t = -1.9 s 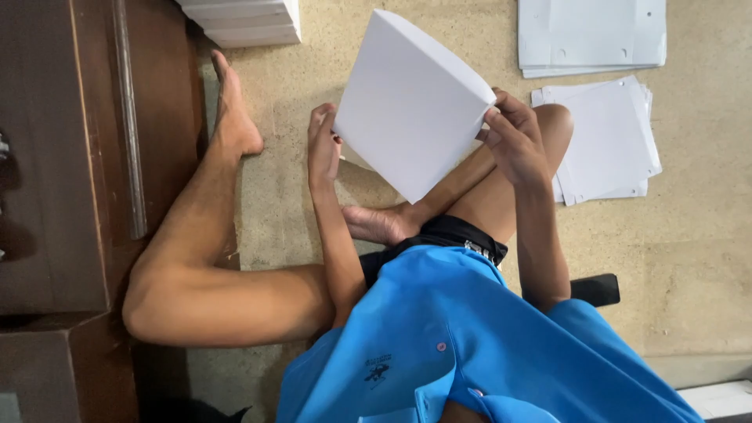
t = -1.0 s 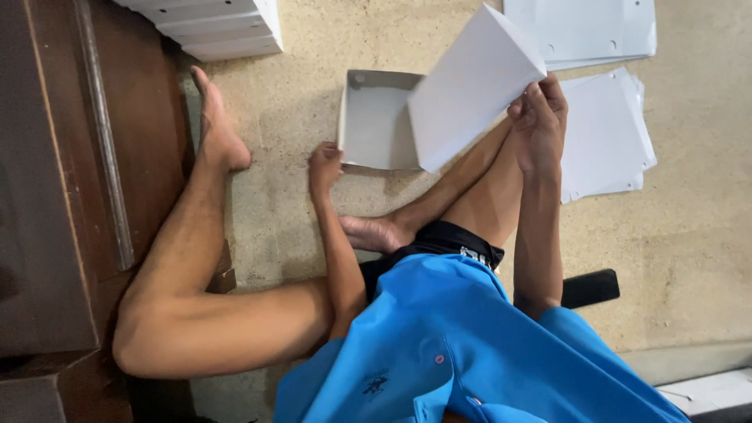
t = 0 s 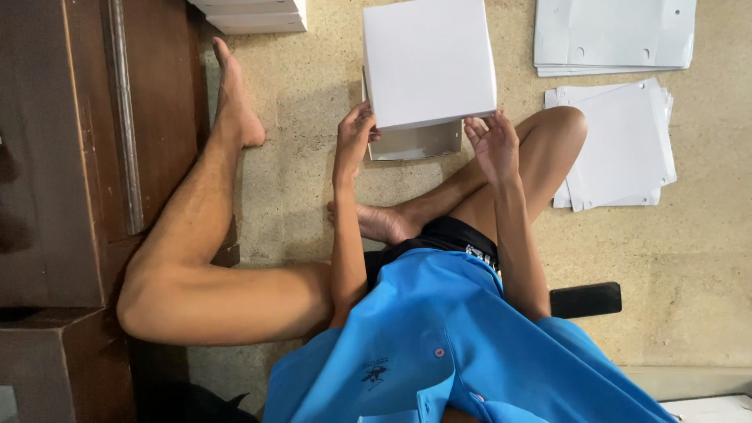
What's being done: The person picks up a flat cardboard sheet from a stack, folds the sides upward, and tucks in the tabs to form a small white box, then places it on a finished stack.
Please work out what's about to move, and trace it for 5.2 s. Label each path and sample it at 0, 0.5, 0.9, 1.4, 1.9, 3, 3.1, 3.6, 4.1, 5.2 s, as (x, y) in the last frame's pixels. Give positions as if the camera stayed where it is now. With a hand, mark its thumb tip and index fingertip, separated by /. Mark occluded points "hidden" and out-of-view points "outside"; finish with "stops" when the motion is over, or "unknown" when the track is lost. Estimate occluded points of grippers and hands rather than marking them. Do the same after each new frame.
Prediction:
white cardboard box lid: (428, 61) (449, 55) (455, 58) (464, 63) (452, 68) (415, 108) (415, 109) (413, 111) stops
left hand: (212, 37)/(222, 53) (382, 111)/(366, 108) (420, 116)/(405, 98) (411, 118)/(398, 90) (387, 116)/(376, 82) (375, 142)/(363, 129) (375, 146)/(363, 131) (377, 154)/(362, 143) (379, 158)/(361, 146) (381, 142)/(350, 131)
right hand: (497, 113)/(490, 107) (463, 121)/(462, 122) (425, 131)/(429, 123) (457, 120)/(464, 99) (535, 98)/(534, 102) (470, 143)/(463, 141) (472, 144)/(465, 141) (461, 144)/(464, 149) (459, 149)/(462, 154) (462, 146)/(481, 134)

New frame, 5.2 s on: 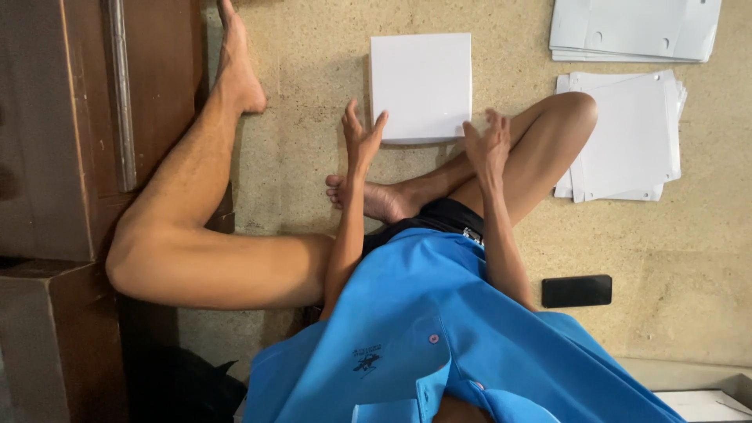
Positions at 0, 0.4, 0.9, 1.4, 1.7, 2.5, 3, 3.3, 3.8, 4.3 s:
white cardboard box lid: (421, 87) (416, 85) (420, 88) (418, 75) (422, 75) (422, 75) (410, 4) outside outside outside
left hand: (385, 113)/(352, 100) (399, 79)/(365, 49) (405, 83)/(372, 29) (400, 86)/(366, 42) (399, 76)/(370, 40) (404, 81)/(371, 48) (405, 18)/outside outside outside outside
right hand: (467, 123)/(488, 112) (440, 79)/(466, 45) (447, 75)/(463, 40) (447, 74)/(488, 39) (442, 82)/(468, 60) (452, 89)/(487, 63) (427, 41)/(456, 20) outside outside outside

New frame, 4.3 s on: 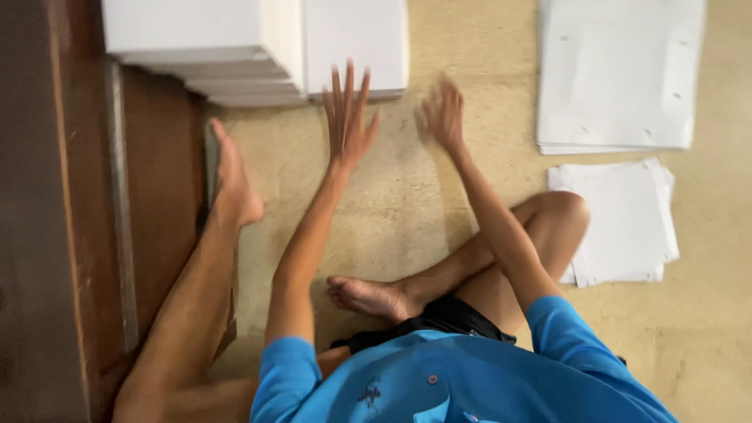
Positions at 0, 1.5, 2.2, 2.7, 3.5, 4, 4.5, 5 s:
die-cut cardboard sheet, white and grey: (620, 67) (620, 67) (618, 71) (625, 72) (631, 61) (646, 46) (626, 66) (602, 91)
left hand: (379, 109)/(366, 71) (578, 152)/(601, 95) (589, 137)/(592, 124) (628, 117)/(633, 116) (599, 134)/(611, 108) (570, 158)/(588, 131) (579, 149)/(584, 112) (460, 151)/(436, 129)
right hand: (423, 102)/(437, 84) (594, 152)/(628, 113) (608, 158)/(639, 115) (625, 140)/(654, 106) (642, 116)/(655, 70) (667, 80)/(689, 32) unknown

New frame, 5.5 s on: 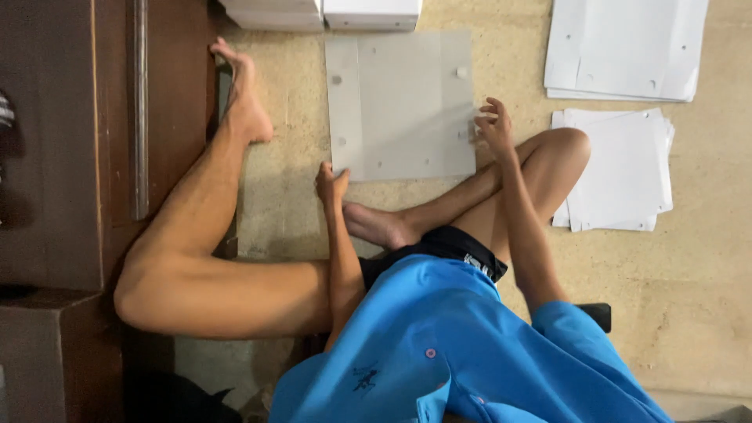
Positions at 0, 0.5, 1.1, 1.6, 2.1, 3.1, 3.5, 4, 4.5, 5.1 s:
left hand: (349, 174)/(336, 171) (345, 165)/(338, 172) (343, 158)/(338, 165) (366, 186)/(351, 152) (363, 154)/(356, 150) (369, 147)/(365, 148) (367, 148)/(357, 146) (366, 153)/(341, 133) (367, 148)/(358, 141) (362, 155)/(349, 138)
right hand: (474, 120)/(489, 101) (460, 154)/(479, 120) (461, 157)/(466, 130) (456, 180)/(466, 144) (438, 170)/(450, 149) (454, 141)/(450, 132) (453, 139)/(452, 125) (433, 144)/(467, 114) (367, 167)/(368, 150) (374, 159)/(372, 148)

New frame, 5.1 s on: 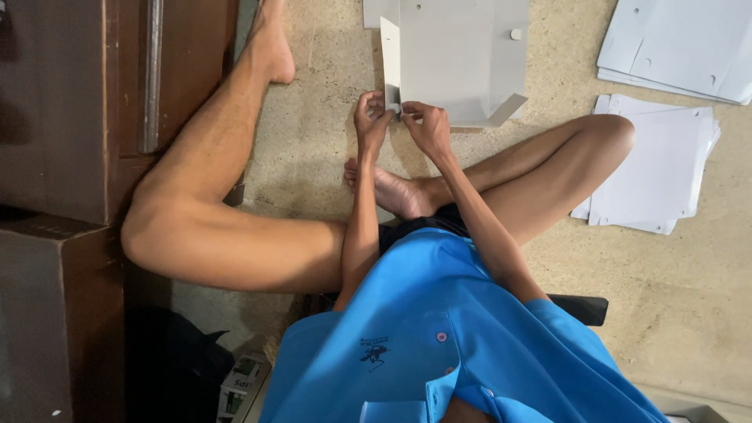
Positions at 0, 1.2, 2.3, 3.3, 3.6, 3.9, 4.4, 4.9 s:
left hand: (392, 111)/(380, 90) (407, 110)/(390, 91) (402, 111)/(386, 97) (400, 116)/(390, 105) (405, 121)/(390, 97) (405, 115)/(391, 97) stops
right hand: (405, 117)/(403, 105) (406, 118)/(404, 104) (423, 125)/(422, 107) (695, 391)/outside (462, 109)/(452, 100) (410, 118)/(409, 105) (405, 115)/(406, 113) (406, 113)/(402, 115)

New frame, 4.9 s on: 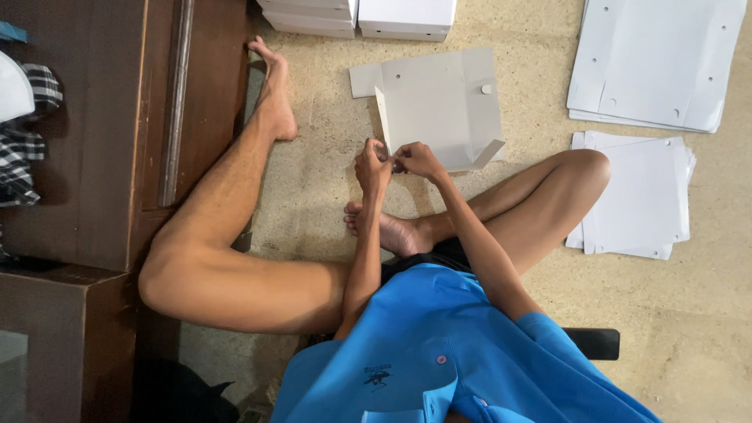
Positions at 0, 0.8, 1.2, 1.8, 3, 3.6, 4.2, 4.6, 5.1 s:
die-cut cardboard sheet, white and grey: (429, 113) (430, 126) (429, 129) (429, 128) (441, 118) (448, 125) (435, 113) (445, 108) (445, 109)
left hand: (393, 159)/(383, 150) (385, 166)/(377, 152) (386, 169)/(379, 154) (397, 163)/(375, 150) (410, 180)/(391, 164) (389, 170)/(368, 148) (392, 175)/(378, 156) (441, 208)/(435, 168) (436, 201)/(432, 173)
right hand: (396, 159)/(393, 162) (397, 166)/(390, 169) (394, 169)/(387, 171) (396, 172)/(387, 170) (404, 160)/(401, 150) (432, 175)/(419, 168) (451, 159)/(439, 159) (473, 158)/(460, 157) (458, 170)/(453, 166)

